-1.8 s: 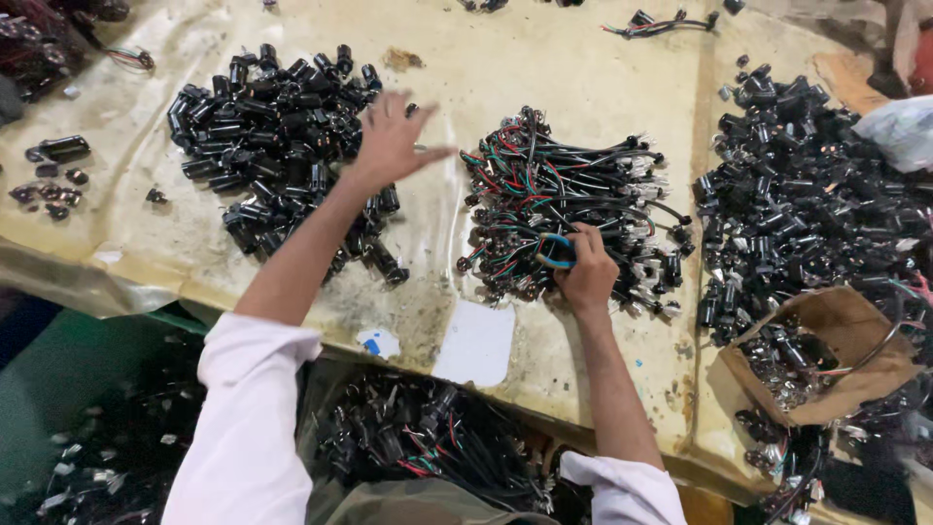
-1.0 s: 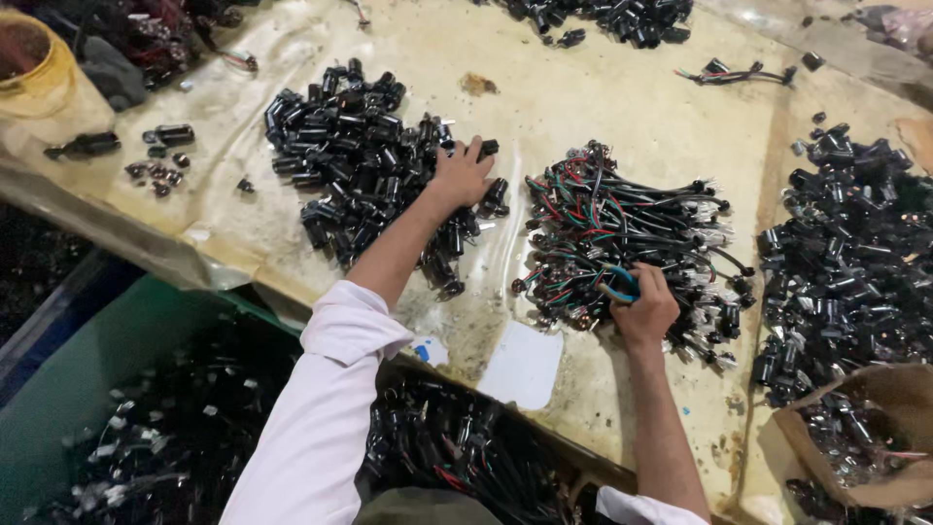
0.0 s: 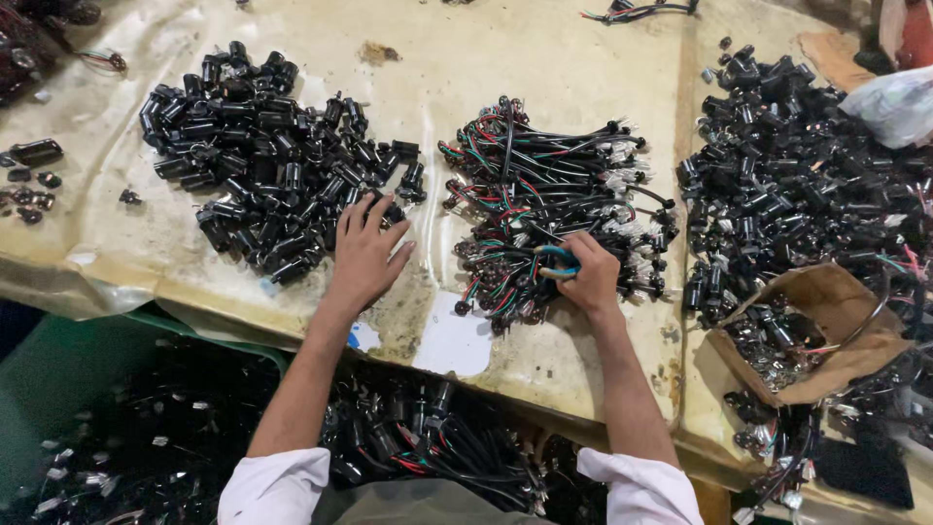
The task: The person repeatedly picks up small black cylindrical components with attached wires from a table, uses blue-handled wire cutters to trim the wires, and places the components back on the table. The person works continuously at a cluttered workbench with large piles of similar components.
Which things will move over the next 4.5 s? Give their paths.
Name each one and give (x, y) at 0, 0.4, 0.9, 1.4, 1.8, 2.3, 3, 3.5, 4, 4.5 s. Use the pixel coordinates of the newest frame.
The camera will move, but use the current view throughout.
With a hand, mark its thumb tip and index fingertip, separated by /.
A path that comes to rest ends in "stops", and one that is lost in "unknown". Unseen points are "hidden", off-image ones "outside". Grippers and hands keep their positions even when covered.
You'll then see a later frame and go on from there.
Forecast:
blue-handled pliers: (557, 262) (563, 271) (526, 205) (528, 232) (746, 116) (645, 237) (535, 270) (563, 267) stops
black cable with coloured wires: hidden hidden hidden (573, 205) (670, 170) (647, 191) (647, 191) hidden hidden hidden
right hand: (552, 265)/(562, 248) (568, 267)/(576, 253) (532, 212)/(536, 195) (550, 234)/(543, 219) (696, 108)/(712, 120) (618, 229)/(632, 232) (521, 275)/(542, 265) (557, 256)/(576, 252) stops

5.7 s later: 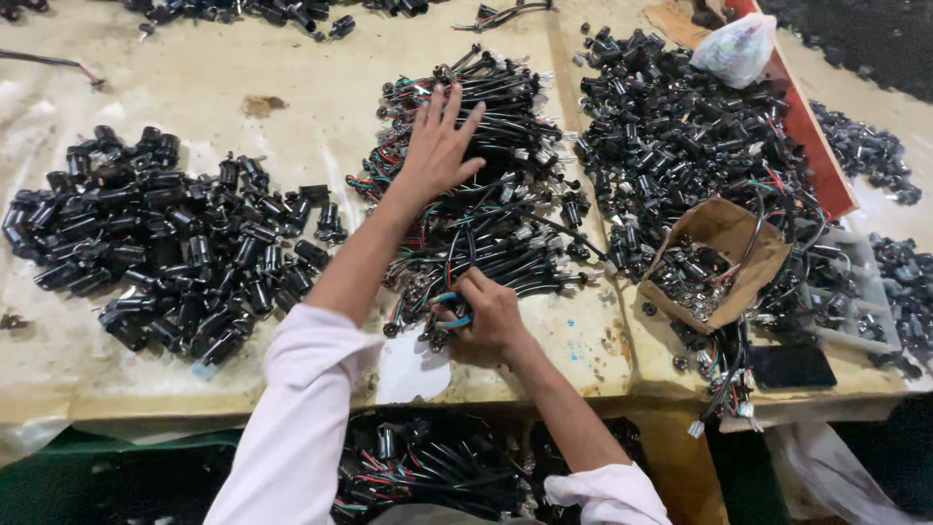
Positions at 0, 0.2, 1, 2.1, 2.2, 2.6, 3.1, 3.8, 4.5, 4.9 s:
blue-handled pliers: (452, 311) (452, 316) (507, 277) (577, 253) (613, 257) (526, 260) (497, 241) (413, 371) (412, 369) (507, 408)
black cylindrical switch: hidden hidden hidden hidden hidden hidden hidden (310, 252) (347, 382) (367, 402)
black cable with coloured wires: hidden hidden hidden hidden hidden hidden hidden (454, 282) (434, 278) (458, 329)
bunch of black cables: (474, 211) (474, 204) (466, 217) (460, 225) (458, 216) (463, 200) (430, 205) stops
left hand: (479, 168)/(478, 109) (468, 167)/(467, 122) (471, 236)/(493, 191) (487, 263)/(513, 234) (501, 276)/(521, 239) (449, 286)/(474, 269) (338, 238)/(321, 204) (327, 262)/(314, 237) (340, 387)/(370, 383) (384, 419)/(394, 392)
right hand: (438, 309)/(455, 293) (440, 317)/(458, 293) (490, 267)/(507, 259) (555, 235)/(564, 231) (590, 236)/(598, 234) (508, 252)/(511, 249) (482, 241)/(490, 235) (402, 379)/(407, 353) (402, 391)/(408, 363) (428, 417)/(445, 396)

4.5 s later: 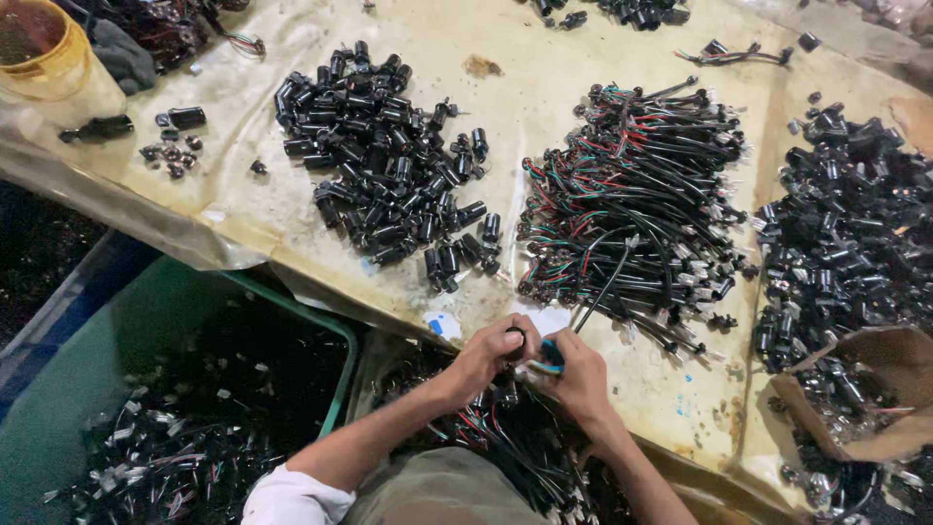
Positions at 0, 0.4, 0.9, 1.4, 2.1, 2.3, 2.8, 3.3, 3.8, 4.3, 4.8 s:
blue-handled pliers: (547, 357) (662, 434) (568, 402) (633, 496) (607, 306) (641, 301) (829, 305) (538, 347) (599, 307) (559, 360) (567, 391)
black cylindrical switch: (513, 340) (521, 365) (515, 410) (534, 473) hidden hidden hidden hidden hidden hidden hidden
black cable with coloured wires: (604, 289) (639, 342) (531, 334) (556, 379) hidden hidden hidden hidden hidden hidden hidden
black cylindrical switch: hidden hidden hidden hidden hidden hidden (501, 271) (510, 355) (521, 406) (541, 325) (542, 308)
black cable with coloured wires: hidden hidden hidden hidden hidden hidden hidden hidden hidden (598, 302) (621, 301)
left hand: (511, 341)/(527, 351) (532, 386)/(545, 368) (532, 431)/(525, 415) (554, 501)/(543, 473) (488, 459)/(515, 434) (511, 309)/(508, 300) (517, 280)/(514, 249) (529, 381)/(518, 352) (520, 400)/(518, 406) (538, 342)/(559, 313) (562, 335)/(568, 326)
right hand: (530, 372)/(546, 351) (578, 404)/(602, 394) (534, 404)/(554, 396) (648, 493)/(603, 489) (615, 290)/(612, 284) (607, 280)/(623, 282) (756, 257)/(772, 267) (528, 368)/(545, 338) (594, 313)/(599, 291) (562, 363)/(560, 338) (562, 374)/(567, 358)

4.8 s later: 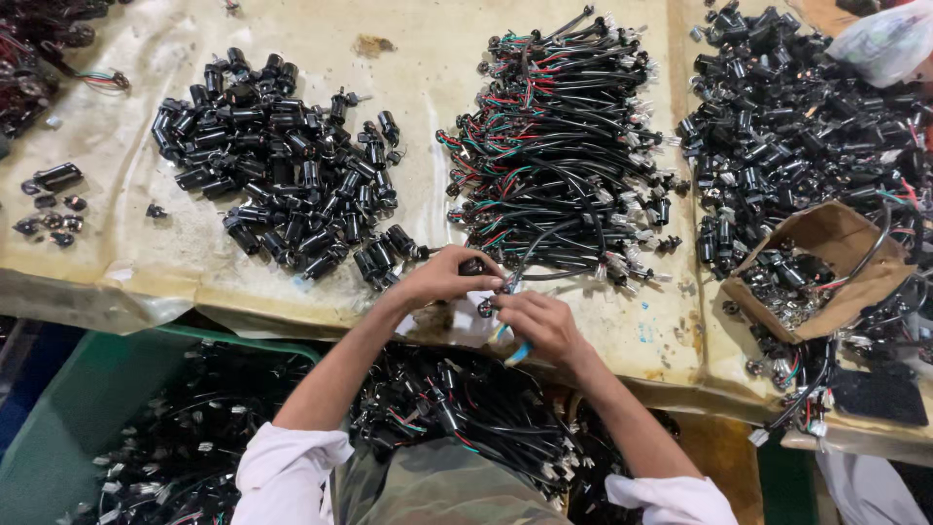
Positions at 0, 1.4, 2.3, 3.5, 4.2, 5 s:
blue-handled pliers: (512, 341) (482, 311) (503, 366) (479, 284) (488, 296) (500, 304)
black cylindrical switch: (472, 267) (456, 327) (461, 377) hidden hidden hidden
black cable with coloured wires: (542, 241) (522, 247) (489, 396) hidden hidden hidden
black cylindrical switch: hidden (393, 241) (393, 241) (393, 241) (411, 235) (449, 320)
left hand: (497, 288)/(502, 278) (468, 350)/(473, 323) (483, 403)/(478, 383) (435, 449)/(456, 420) (431, 256)/(422, 226) (484, 346)/(464, 313)
right hand: (504, 326)/(504, 310) (483, 327)/(480, 300) (479, 363)/(491, 352) (476, 292)/(474, 274) (488, 311)/(493, 289) (496, 307)/(499, 292)

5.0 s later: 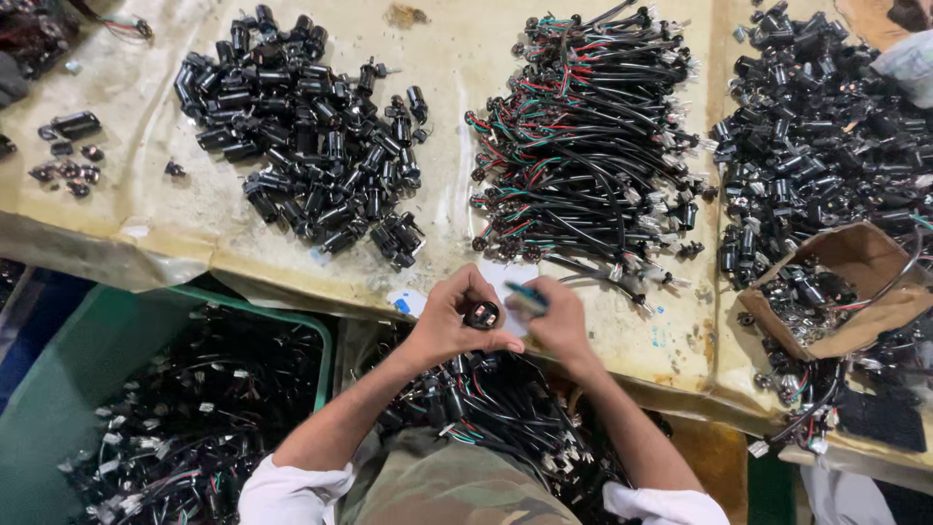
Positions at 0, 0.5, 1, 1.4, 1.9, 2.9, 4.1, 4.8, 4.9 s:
blue-handled pliers: (526, 299) (543, 386) (627, 404) (618, 415) (512, 270) (507, 308) (590, 366) (635, 406) (636, 411)
black cylindrical switch: (481, 314) (496, 393) (509, 430) (511, 403) hidden hidden hidden hidden hidden
black cable with coloured wires: (586, 279) (530, 414) (523, 341) (533, 328) hidden hidden hidden hidden hidden
black cylindrical switch: hidden hidden hidden hidden (405, 230) (467, 263) (500, 366) (523, 443) (523, 445)
black cable with coloured wires: hidden hidden hidden hidden hidden (568, 279) (532, 386) (518, 348) (517, 346)
left hand: (514, 342)/(495, 307) (515, 412)/(515, 394) (522, 441)/(514, 418) (523, 431)/(520, 405) (466, 445)/(489, 429) (472, 279)/(464, 248) (504, 387)/(511, 368) (542, 465)/(521, 444) (546, 463)/(525, 444)
right hand: (521, 301)/(526, 287) (515, 398)/(523, 374) (633, 437)/(588, 412) (610, 435)/(585, 422) (518, 254)/(517, 245) (510, 323)/(513, 293) (531, 369)/(543, 354) (636, 430)/(601, 433) (621, 430)/(590, 439)

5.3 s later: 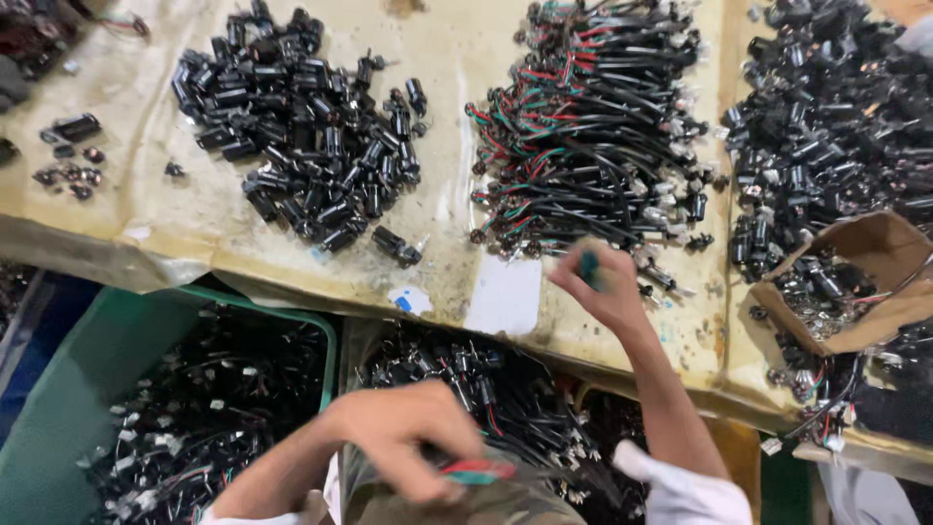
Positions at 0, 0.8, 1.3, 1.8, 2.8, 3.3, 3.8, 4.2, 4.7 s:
blue-handled pliers: (589, 267) (520, 285) (525, 284) (637, 283) (512, 286) (516, 284) (569, 363) (619, 386) (632, 358)
black cylindrical switch: (415, 96) (422, 103) (448, 139) (448, 139) (471, 262) (469, 269) (518, 364) (510, 379) (522, 392)
black cable with coloured wires: hidden (600, 252) (603, 253) (573, 269) (585, 259) (578, 246) (562, 253) (534, 293) (554, 304)
left hand: (454, 489)/(459, 463) (427, 118)/(410, 104) (430, 123)/(436, 114) (527, 210)/(546, 168) (504, 273)/(478, 244) (470, 266)/(484, 270) (529, 390)/(537, 364) (525, 396)/(520, 379) (531, 420)/(523, 400)
right hand: (550, 276)/(560, 272) (524, 301)/(529, 271) (510, 296)/(534, 272) (621, 252)/(627, 255) (518, 305)/(523, 267) (513, 299)/(523, 281) (552, 373)/(563, 352) (564, 383)/(568, 369) (617, 377)/(592, 372)

